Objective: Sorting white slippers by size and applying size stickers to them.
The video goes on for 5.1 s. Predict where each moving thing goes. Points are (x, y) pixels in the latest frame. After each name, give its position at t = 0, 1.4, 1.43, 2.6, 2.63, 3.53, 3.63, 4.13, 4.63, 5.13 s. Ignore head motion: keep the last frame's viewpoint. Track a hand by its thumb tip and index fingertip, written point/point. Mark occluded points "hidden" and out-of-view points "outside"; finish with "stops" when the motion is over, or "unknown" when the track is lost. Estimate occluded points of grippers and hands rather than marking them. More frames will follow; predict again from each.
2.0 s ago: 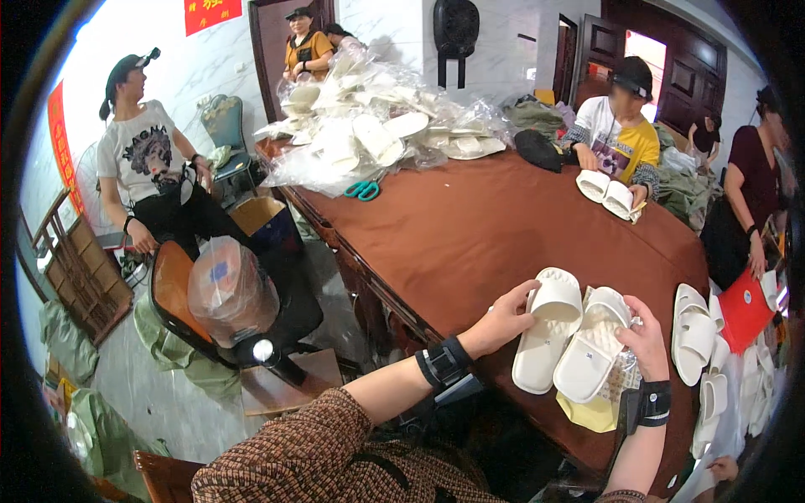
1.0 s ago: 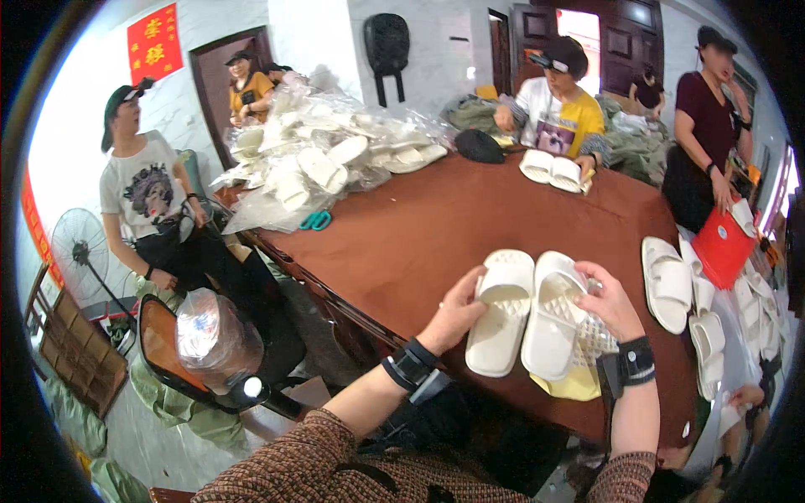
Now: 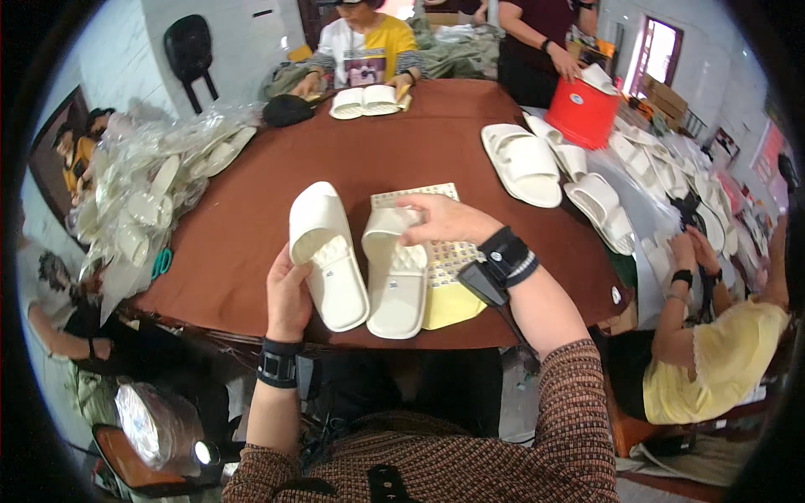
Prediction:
white slipper: (327, 255) (292, 220) (293, 219) (324, 223) (324, 223) (356, 167) (362, 153) (392, 147) (440, 129) (456, 148)
white slipper: (396, 270) (378, 198) (379, 198) (387, 194) (388, 194) (421, 163) (426, 156) (440, 161) (475, 156) (489, 166)
left hand: (311, 265)/(313, 235) (307, 245)/(285, 233) (308, 245)/(286, 234) (283, 257)/(283, 225) (287, 258)/(286, 226) (323, 179)/(329, 154) (318, 158)/(336, 142) (336, 154)/(351, 157) (355, 173)/(367, 173) (377, 186)/(385, 189)
right hand: (403, 240)/(397, 205) (427, 175)/(425, 192) (427, 175)/(425, 193) (424, 179)/(419, 193) (425, 179)/(420, 193) (454, 161)/(450, 174) (457, 159)/(459, 165) (467, 164)/(469, 167) (494, 163)/(498, 164) (498, 171)/(497, 171)

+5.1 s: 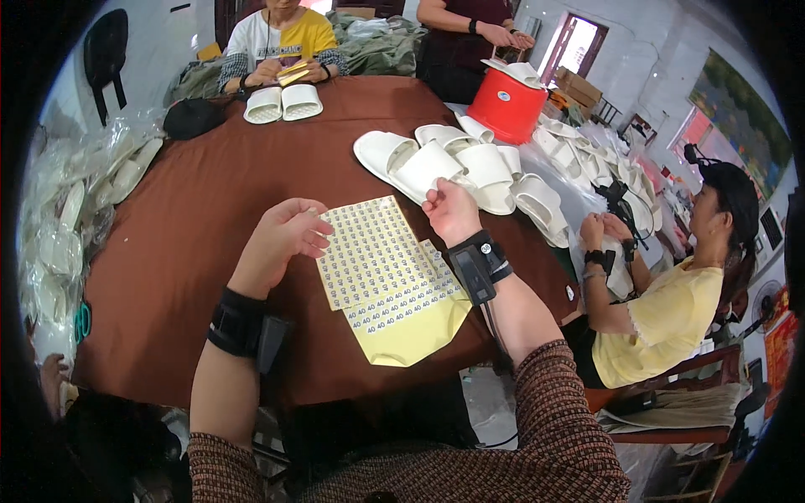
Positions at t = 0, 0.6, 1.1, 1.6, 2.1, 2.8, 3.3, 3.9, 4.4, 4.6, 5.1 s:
full sheet of size stickers: (370, 251) (370, 251) (370, 252) (369, 247) (368, 246) (366, 249) (367, 245) (368, 248) (368, 248) (367, 247) (356, 237)
partly used yellow size 40 sticker sheet: (405, 317) (405, 317) (403, 320) (399, 316) (385, 311) (390, 315) (384, 309) (387, 317) (386, 316) (387, 316) (386, 309)
left hand: (315, 210)/(323, 210) (305, 199)/(317, 205) (333, 238)/(329, 226) (345, 278)/(340, 244) (346, 280)/(342, 243) (346, 287)/(342, 250) (333, 279)/(329, 238) (334, 278)/(331, 236) (335, 277)/(333, 236) (335, 277)/(330, 236) (331, 266)/(320, 230)
right hand: (438, 178)/(437, 178) (465, 192)/(452, 175) (446, 300)/(433, 271) (430, 356)/(416, 308) (415, 346)/(404, 304) (435, 350)/(428, 329) (453, 328)/(442, 319) (464, 335)/(452, 323) (456, 341)/(441, 322) (454, 342)/(441, 324) (455, 350)/(446, 331)

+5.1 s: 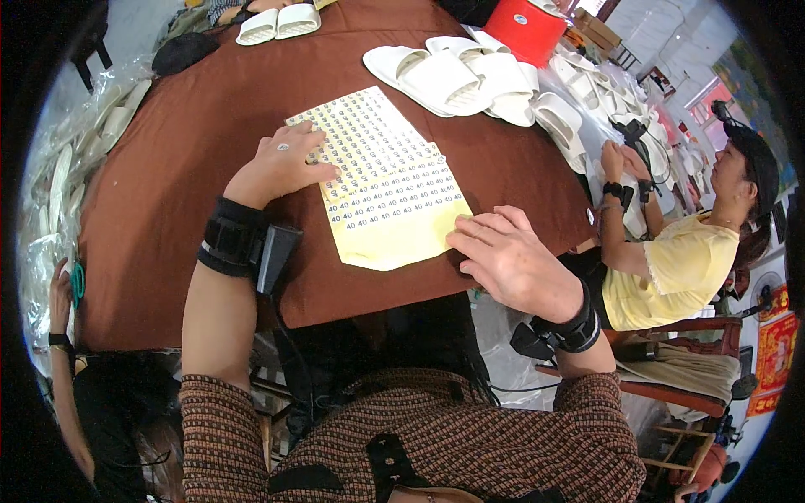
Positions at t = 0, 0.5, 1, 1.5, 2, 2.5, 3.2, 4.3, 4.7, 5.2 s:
left hand: (330, 174)/(319, 137) (335, 185)/(327, 149) (346, 192)/(335, 144) (353, 207)/(344, 149) (351, 203)/(343, 147) (350, 203)/(344, 151) (308, 112)/(291, 88) (292, 118)/(280, 100) (297, 119)/(285, 99) (310, 118)/(297, 95)
right hand: (470, 265)/(461, 243) (463, 273)/(451, 242) (456, 259)/(447, 231) (442, 277)/(432, 238) (422, 268)/(421, 219) (421, 269)/(420, 222) (484, 227)/(478, 195) (665, 473)/(659, 438) (673, 442)/(679, 419) (688, 451)/(710, 452)

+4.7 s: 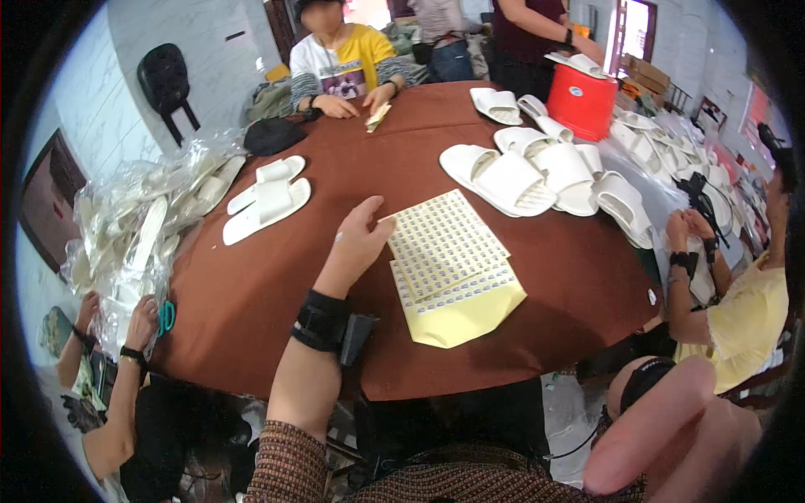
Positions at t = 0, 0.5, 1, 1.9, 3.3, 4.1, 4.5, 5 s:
black thermos with silver lid: (242, 500) (242, 500) (242, 500) (242, 500) (242, 500) (242, 500) (254, 494) outside
left hand: (389, 219)/(377, 199) (400, 220)/(387, 196) (392, 218)/(380, 195) (388, 223)/(379, 201) (389, 194)/(376, 182) (244, 483)/(225, 469) (264, 489)/(244, 480) (271, 475)/(248, 445)

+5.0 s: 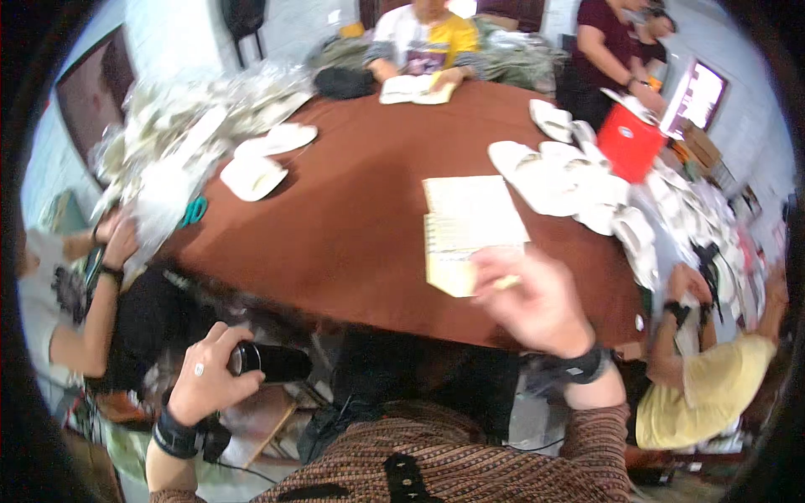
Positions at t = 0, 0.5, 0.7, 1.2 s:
black thermos with silver lid: (264, 363) (462, 358) (518, 333) (516, 310)
left hand: (251, 377)/(241, 341) (462, 410)/(473, 299) (494, 405)/(476, 280) (492, 382)/(481, 311)
right hand: (467, 296)/(454, 258) (449, 405)/(463, 305) (494, 394)/(545, 295) (522, 380)/(591, 258)

